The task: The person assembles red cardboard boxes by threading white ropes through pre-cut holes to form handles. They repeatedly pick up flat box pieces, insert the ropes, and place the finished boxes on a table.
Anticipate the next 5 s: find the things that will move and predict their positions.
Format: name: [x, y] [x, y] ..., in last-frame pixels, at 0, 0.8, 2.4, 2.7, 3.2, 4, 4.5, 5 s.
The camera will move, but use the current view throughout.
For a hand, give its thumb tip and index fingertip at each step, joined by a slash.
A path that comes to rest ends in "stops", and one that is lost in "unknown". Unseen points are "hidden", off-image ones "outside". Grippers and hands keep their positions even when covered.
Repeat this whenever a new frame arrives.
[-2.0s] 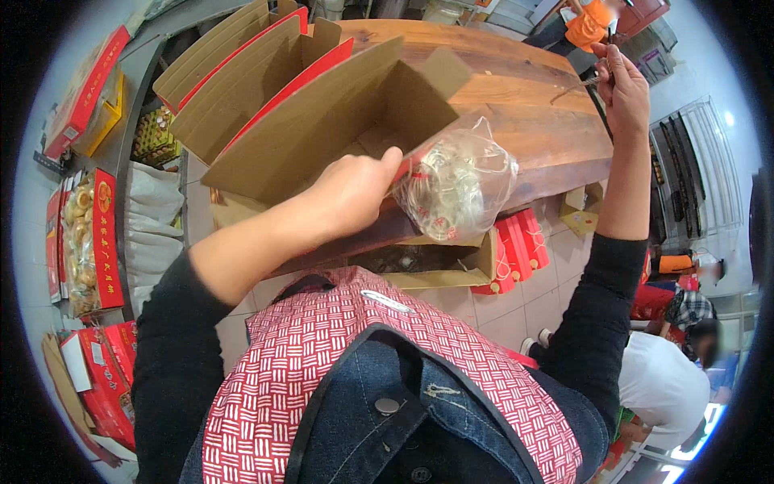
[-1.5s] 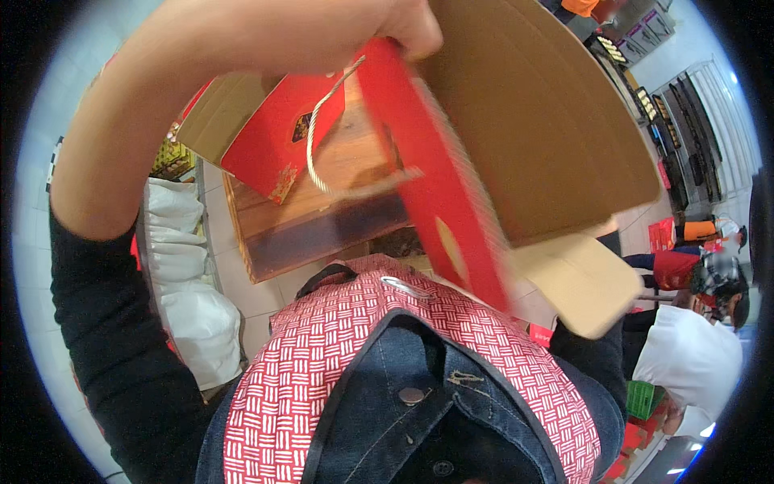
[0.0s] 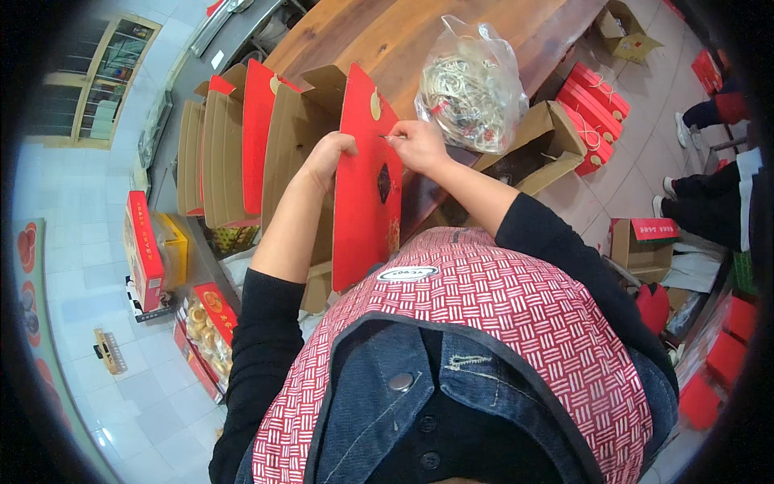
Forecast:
red cardboard gift box: [345, 175] [325, 174] [340, 162] [353, 159] [345, 144] [342, 152] stops
white rope handle: [387, 138] [378, 137] [402, 147] [452, 166] [485, 133] [426, 126] [423, 144] [414, 143]
left hand: [354, 148]/[366, 145] [354, 151]/[358, 152] [368, 165]/[368, 170] [392, 223]/[376, 195] [364, 185]/[361, 181] [367, 195]/[381, 185] [364, 189]/[374, 194] [364, 189]/[377, 193]
right hand: [390, 139]/[394, 139] [384, 137]/[388, 138] [415, 157]/[417, 154] [473, 185]/[478, 184] [571, 161]/[563, 163] [458, 153]/[455, 152] [397, 192]/[396, 194] [391, 193]/[391, 192]

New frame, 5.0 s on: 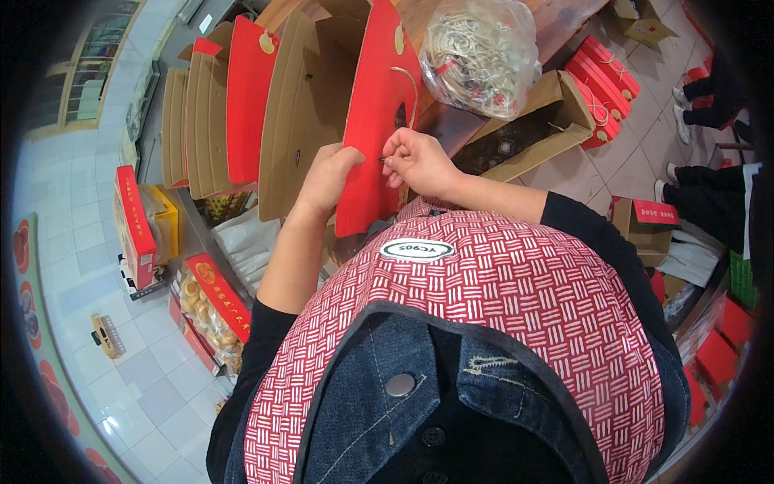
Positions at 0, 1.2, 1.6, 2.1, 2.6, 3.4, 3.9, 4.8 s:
red cardboard gift box: [339, 115] [339, 113] [340, 90] [346, 50] outside [330, 3] stops
red cardboard gift box: [232, 109] [232, 109] [232, 109] [232, 109] [232, 109] [232, 109] [232, 109] [302, 167]
white rope handle: [415, 103] [417, 111] [413, 116] [419, 31] outside outside stops
white rope handle: hidden hidden hidden hidden [510, 7] [377, 138] [375, 166] [313, 115]
left hand: [358, 152]/[372, 157] [355, 137]/[367, 143] [382, 116]/[372, 98] [319, 39]/[317, 19] outside [329, 163]/[311, 136] [370, 176]/[368, 170] [282, 111]/[295, 112]
right hand: [388, 157]/[388, 156] [408, 165]/[410, 158] [418, 148]/[412, 144] [511, 35]/[505, 32] outside [397, 119]/[386, 117] [384, 167]/[379, 159] [315, 111]/[315, 115]

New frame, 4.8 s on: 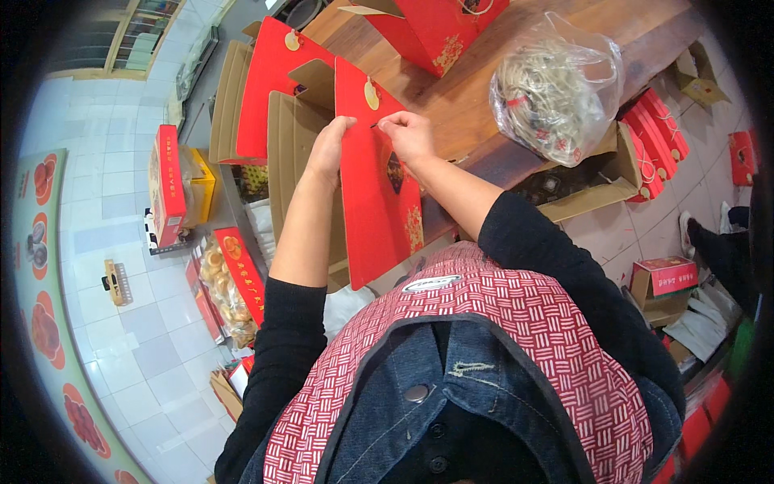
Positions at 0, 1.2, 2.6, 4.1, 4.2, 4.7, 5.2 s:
red cardboard gift box: [357, 175] [359, 177] [361, 171] [383, 151] [398, 164] [410, 125] [375, 132]
white rope handle: [377, 126] [440, 150] [428, 155] [421, 217] hidden hidden hidden
left hand: [349, 119]/[361, 121] [373, 213]/[380, 194] [377, 207]/[388, 207] [371, 211]/[379, 192] [381, 241]/[391, 228] [419, 135]/[375, 111] [367, 197]/[361, 151]
right hand: [380, 122]/[380, 126] [497, 181]/[495, 180] [404, 214]/[405, 211] [573, 94]/[569, 89] [588, 74]/[583, 69] [568, 82]/[570, 80] [568, 72]/[573, 78]

